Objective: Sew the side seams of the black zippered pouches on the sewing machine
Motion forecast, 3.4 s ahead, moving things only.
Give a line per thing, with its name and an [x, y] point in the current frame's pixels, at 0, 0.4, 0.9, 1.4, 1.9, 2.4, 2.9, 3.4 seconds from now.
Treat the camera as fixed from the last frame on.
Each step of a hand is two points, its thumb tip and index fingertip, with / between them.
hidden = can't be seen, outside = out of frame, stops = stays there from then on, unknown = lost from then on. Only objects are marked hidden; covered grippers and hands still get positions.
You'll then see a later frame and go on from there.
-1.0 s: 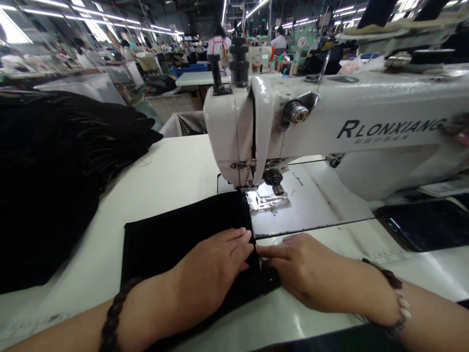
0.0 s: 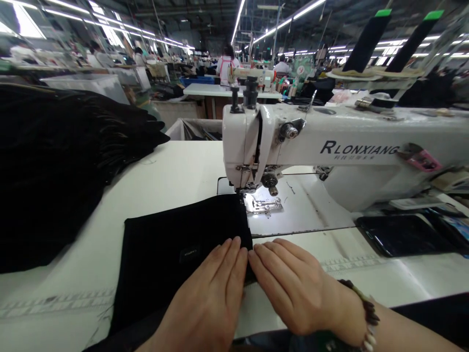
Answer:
black zippered pouch: [183, 262] [190, 253] [192, 233] [194, 202] [193, 196] [195, 202] [193, 197] [193, 194]
left hand: [232, 283]/[245, 256] [239, 284]/[255, 264] [239, 256]/[250, 244] [233, 220]/[245, 216] [234, 200]/[239, 201] [225, 228]/[241, 221] [223, 219]/[239, 213] [222, 215]/[241, 207]
right hand: [271, 282]/[250, 261] [277, 279]/[261, 280] [261, 262]/[255, 264] [251, 222]/[248, 227] [253, 214]/[251, 209] [254, 228]/[255, 223] [249, 225]/[249, 213] [251, 217]/[249, 214]

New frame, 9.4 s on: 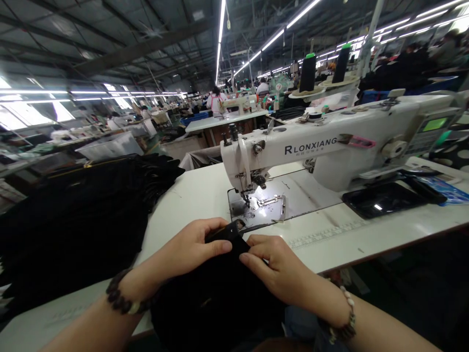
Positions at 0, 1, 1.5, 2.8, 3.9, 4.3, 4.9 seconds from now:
black zippered pouch: [216, 293] [219, 287] [219, 286] [226, 238] [226, 239] [224, 240] [210, 226]
left hand: [233, 245]/[233, 242] [232, 229]/[224, 241] [232, 228]/[227, 238] [241, 193]/[245, 193] [240, 195]/[247, 196] [239, 209]/[247, 207] [243, 215]/[249, 213]
right hand: [242, 255]/[262, 277] [250, 256]/[262, 267] [248, 262]/[251, 247] [255, 219]/[257, 223] [255, 224]/[254, 229] [255, 227]/[252, 232] [254, 220]/[252, 223]

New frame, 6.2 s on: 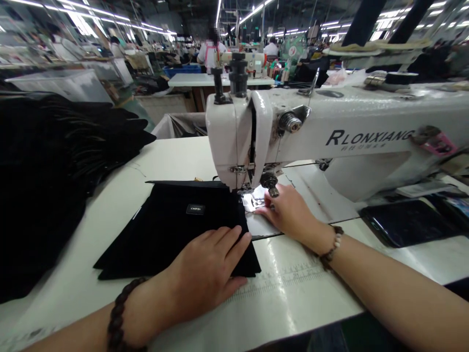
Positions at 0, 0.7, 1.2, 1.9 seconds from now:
left hand: [244, 272]/[250, 238] [238, 250]/[248, 232] unknown
right hand: [260, 208]/[268, 205] [252, 218]/[258, 215] [254, 257]/[248, 248] [262, 291]/[269, 277]

